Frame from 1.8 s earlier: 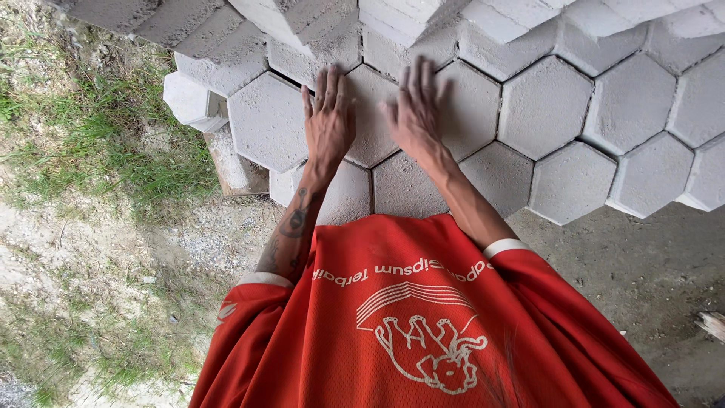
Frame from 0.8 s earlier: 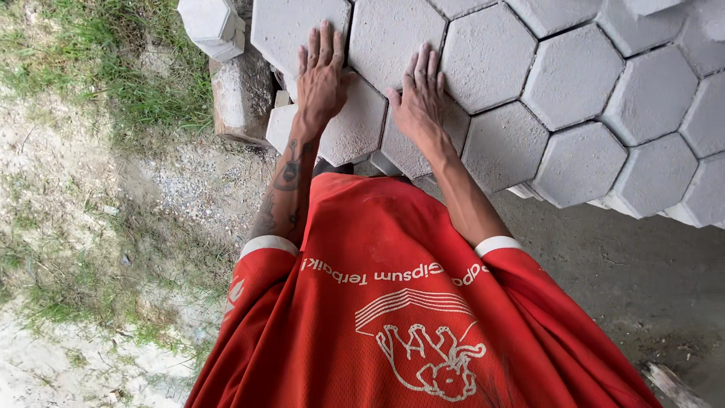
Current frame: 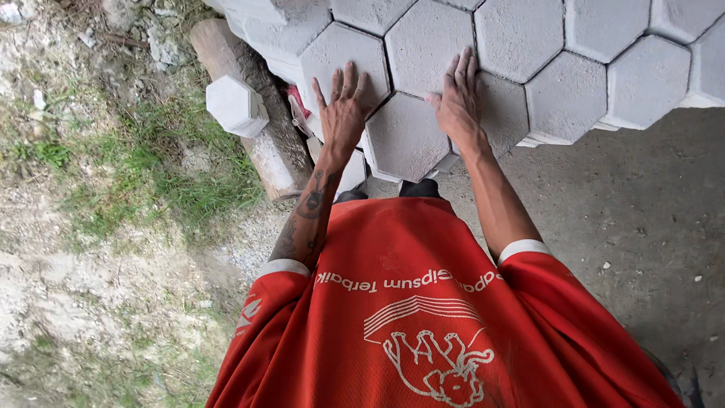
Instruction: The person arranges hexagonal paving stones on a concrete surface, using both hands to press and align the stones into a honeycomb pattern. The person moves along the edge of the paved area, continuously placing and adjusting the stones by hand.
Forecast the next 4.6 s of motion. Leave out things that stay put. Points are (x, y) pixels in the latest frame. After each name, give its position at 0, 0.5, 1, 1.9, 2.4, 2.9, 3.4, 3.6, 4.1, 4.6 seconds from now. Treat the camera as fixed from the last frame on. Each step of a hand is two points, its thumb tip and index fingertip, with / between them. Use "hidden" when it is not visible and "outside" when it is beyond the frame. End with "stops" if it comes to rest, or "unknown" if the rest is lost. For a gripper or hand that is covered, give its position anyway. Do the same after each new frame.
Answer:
left hand: (371, 109)/(365, 74) (370, 108)/(363, 74) (355, 79)/(344, 41) (373, 62)/(366, 16) (360, 21)/outside (338, 39)/(310, 12) (273, 39)/(249, 23) (271, 41)/(238, 25) (304, 77)/(292, 49) (365, 112)/(356, 80)
right hand: (427, 95)/(457, 56) (426, 95)/(452, 56) (406, 23)/outside (403, 12)/outside (402, 26)/outside (345, 49)/(351, 15) (317, 54)/(316, 19) (315, 46)/(317, 6) (327, 87)/(318, 54) (390, 73)/(400, 42)

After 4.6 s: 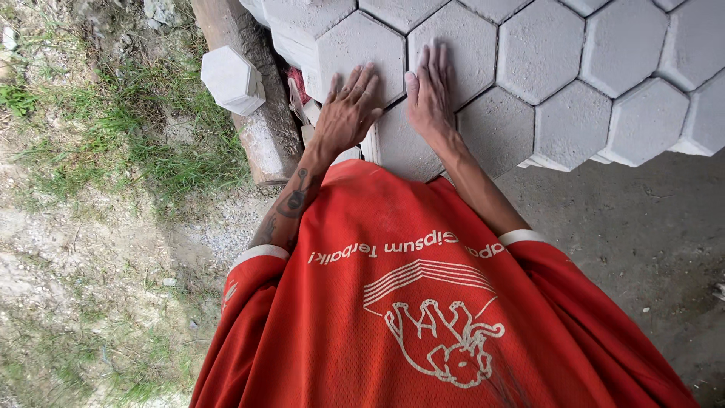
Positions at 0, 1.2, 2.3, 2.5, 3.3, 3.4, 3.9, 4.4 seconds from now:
left hand: (380, 111)/(376, 77) (318, 140)/(302, 113) (398, 143)/(389, 110) (425, 155)/(422, 125) (445, 158)/(431, 133) (447, 159)/(433, 134) (451, 165)/(438, 138) (473, 146)/(472, 121)
right hand: (411, 75)/(426, 45) (373, 112)/(391, 75) (462, 139)/(475, 115) (496, 122)/(507, 97) (480, 178)/(476, 147) (490, 199)/(478, 179) (503, 190)/(517, 164) (502, 152)/(503, 122)

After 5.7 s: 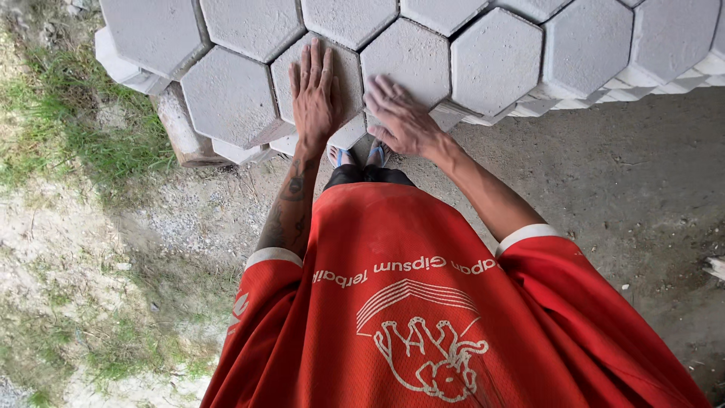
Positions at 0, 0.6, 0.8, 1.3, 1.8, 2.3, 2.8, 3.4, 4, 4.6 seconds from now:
left hand: (334, 79)/(328, 48) (328, 83)/(323, 53) (326, 83)/(322, 53) (329, 85)/(325, 54) (416, 82)/(415, 52) (449, 111)/(440, 84) (470, 129)/(477, 95) (527, 87)/(531, 57) (571, 47)/(567, 18) (522, 35)/outside
right hand: (369, 128)/(364, 91) (391, 72)/(415, 35) (356, 144)/(353, 103) (374, 134)/(368, 106) (472, 67)/(479, 31) (504, 77)/(506, 38) (503, 125)/(515, 86) (575, 94)/(579, 52) (654, 4)/outside (607, 5)/outside

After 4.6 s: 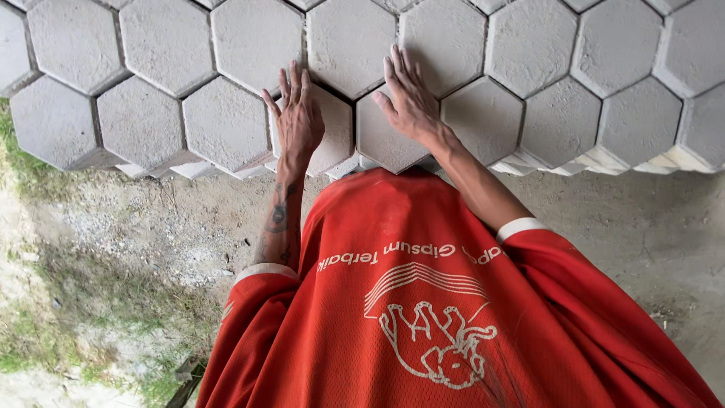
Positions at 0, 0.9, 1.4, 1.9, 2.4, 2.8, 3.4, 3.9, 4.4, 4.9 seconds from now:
left hand: (311, 105)/(304, 71) (310, 94)/(304, 57) (388, 100)/(393, 67) (424, 141)/(434, 110) (487, 121)/(486, 89) (518, 135)/(514, 112) (518, 149)/(523, 118) (517, 152)/(525, 119) (520, 151)/(526, 124) (522, 114)/(525, 88)
right hand: (376, 93)/(387, 56) (341, 93)/(328, 62) (444, 85)/(481, 61) (455, 145)/(488, 118) (561, 124)/(576, 93) (583, 131)/(569, 110) (552, 137)/(563, 101) (559, 188)/(568, 151) (572, 144)/(591, 117) (572, 82)/(602, 52)

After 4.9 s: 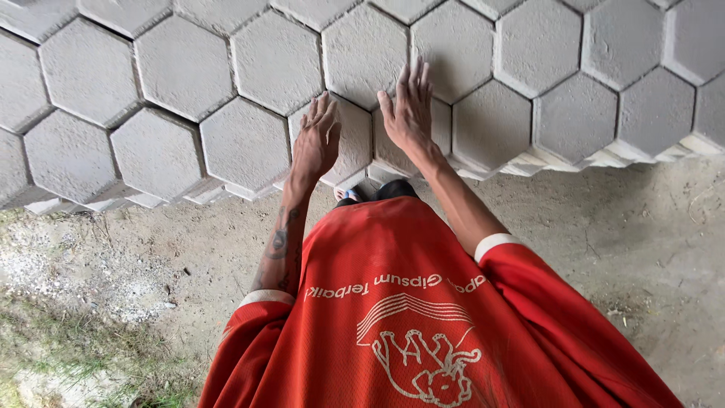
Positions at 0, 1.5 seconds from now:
left hand: (336, 127)/(335, 102) (375, 95)/(381, 62)
right hand: (381, 93)/(406, 63) (406, 82)/(432, 49)

